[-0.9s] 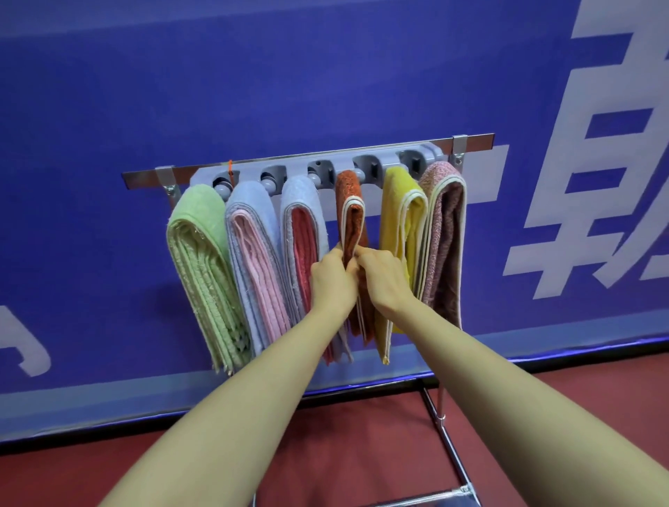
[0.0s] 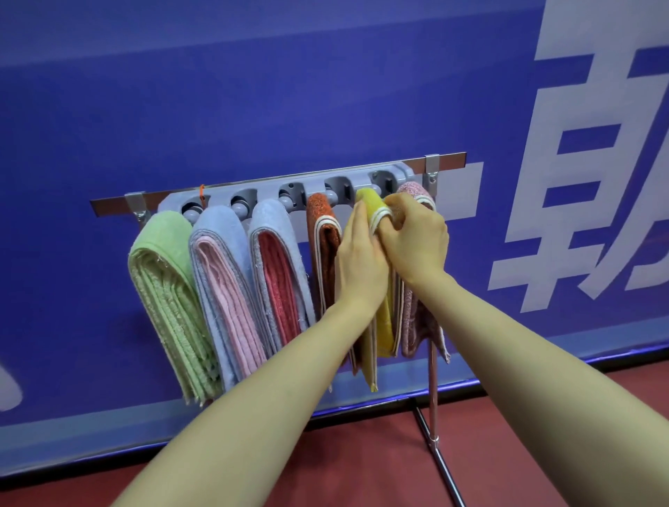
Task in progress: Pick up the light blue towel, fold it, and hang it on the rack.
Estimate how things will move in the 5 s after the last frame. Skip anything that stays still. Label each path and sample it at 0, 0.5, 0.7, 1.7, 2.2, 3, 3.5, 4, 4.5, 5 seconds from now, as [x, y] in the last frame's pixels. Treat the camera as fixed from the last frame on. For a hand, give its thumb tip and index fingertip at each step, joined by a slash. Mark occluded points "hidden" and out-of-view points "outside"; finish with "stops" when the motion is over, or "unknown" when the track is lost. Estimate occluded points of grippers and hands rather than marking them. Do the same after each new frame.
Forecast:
left hand: [371, 228]/[360, 196] [360, 209]/[375, 191] [359, 207]/[373, 192] [361, 195]/[372, 188] [361, 196]/[370, 186] [351, 182]/[356, 181] [349, 214]/[353, 199] [364, 258]/[361, 249] [380, 239]/[366, 224] [395, 262]/[369, 246]
right hand: [385, 207]/[387, 200] [381, 216]/[381, 206] [379, 209]/[378, 204] [377, 208]/[374, 198] [386, 204]/[381, 203] [385, 204]/[375, 201] [380, 193]/[376, 185] [379, 206]/[375, 196] [373, 203]/[371, 191] [373, 215]/[379, 221]

